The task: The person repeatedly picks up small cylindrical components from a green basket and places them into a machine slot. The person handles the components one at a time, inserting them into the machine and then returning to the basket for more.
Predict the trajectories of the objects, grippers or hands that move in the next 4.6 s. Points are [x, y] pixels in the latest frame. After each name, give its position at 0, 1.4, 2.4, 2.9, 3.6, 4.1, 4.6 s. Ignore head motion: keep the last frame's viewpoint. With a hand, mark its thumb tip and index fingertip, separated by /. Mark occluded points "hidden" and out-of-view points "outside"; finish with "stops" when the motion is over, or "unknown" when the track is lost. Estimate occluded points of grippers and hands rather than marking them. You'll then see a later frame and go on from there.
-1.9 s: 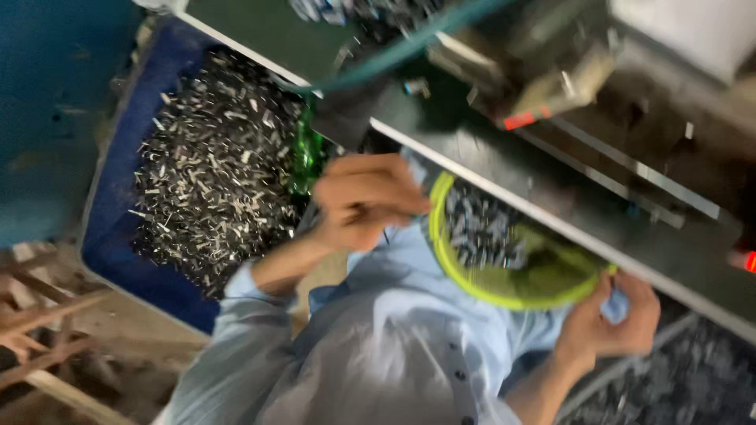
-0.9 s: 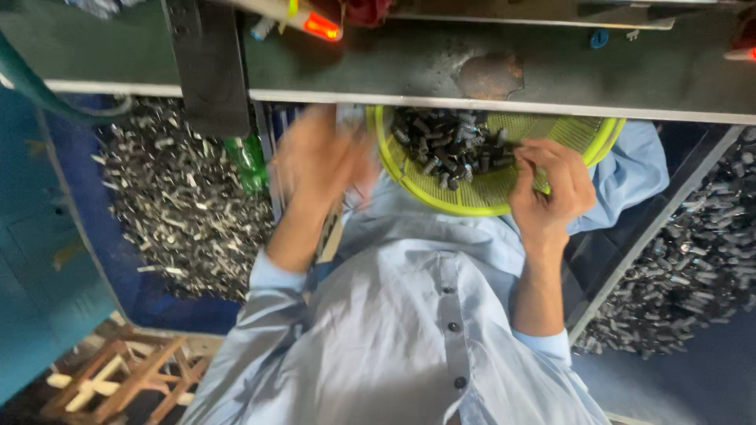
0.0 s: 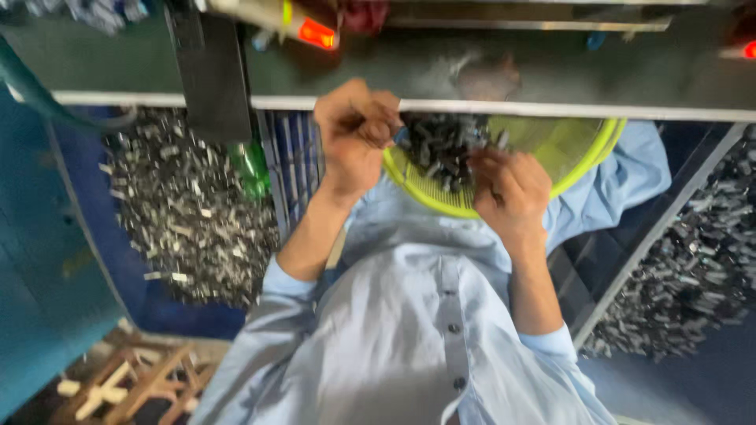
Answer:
small blue-tipped cylindrical component: hidden hidden [463, 152] [456, 151] [456, 158] [476, 164] [509, 157]
left hand: [395, 118]/[380, 122] [161, 23]/[151, 13] [444, 154]/[444, 146] [452, 160]/[446, 157] [447, 168]/[451, 156] [462, 172]/[455, 165] [443, 176]/[435, 154]
right hand: [482, 170]/[478, 168] [453, 134]/[454, 121] [463, 157]/[472, 145] [464, 160]/[470, 145] [466, 163]/[476, 154] [475, 163]/[497, 155] [499, 152]/[521, 136]

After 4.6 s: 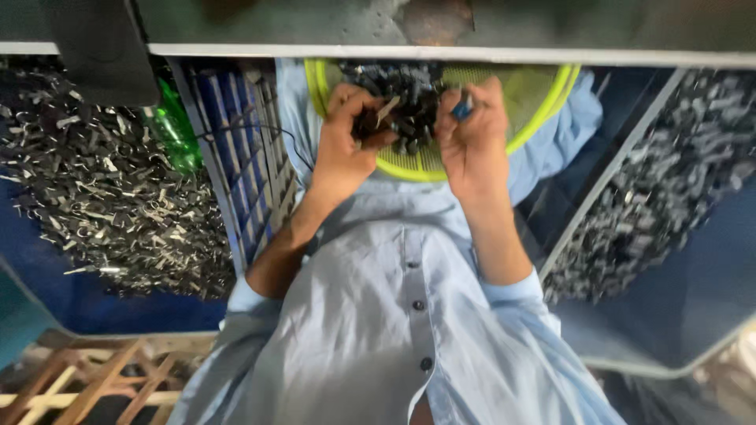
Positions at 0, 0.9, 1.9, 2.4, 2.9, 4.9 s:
small blue-tipped cylindrical component: hidden [405, 116] [448, 105] hidden hidden hidden
small black and silver strip: [383, 112] [368, 93] [46, 246] hidden hidden hidden
left hand: [394, 134]/[383, 109] [382, 124]/[381, 107] [94, 231]/[86, 202] [361, 135]/[355, 129] [379, 104]/[379, 94] [354, 134]/[370, 132]
right hand: [451, 105]/[473, 86] [485, 35]/[524, 14] [464, 86]/[475, 91] unknown

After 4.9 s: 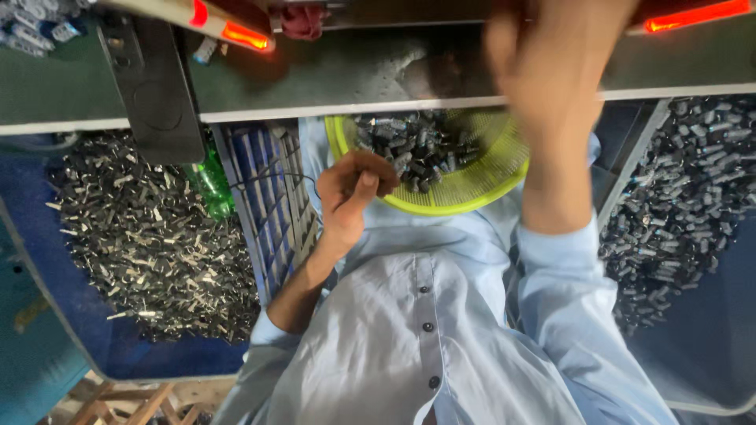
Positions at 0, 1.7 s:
left hand: [370, 177]/[385, 175] [181, 231]/[187, 248]

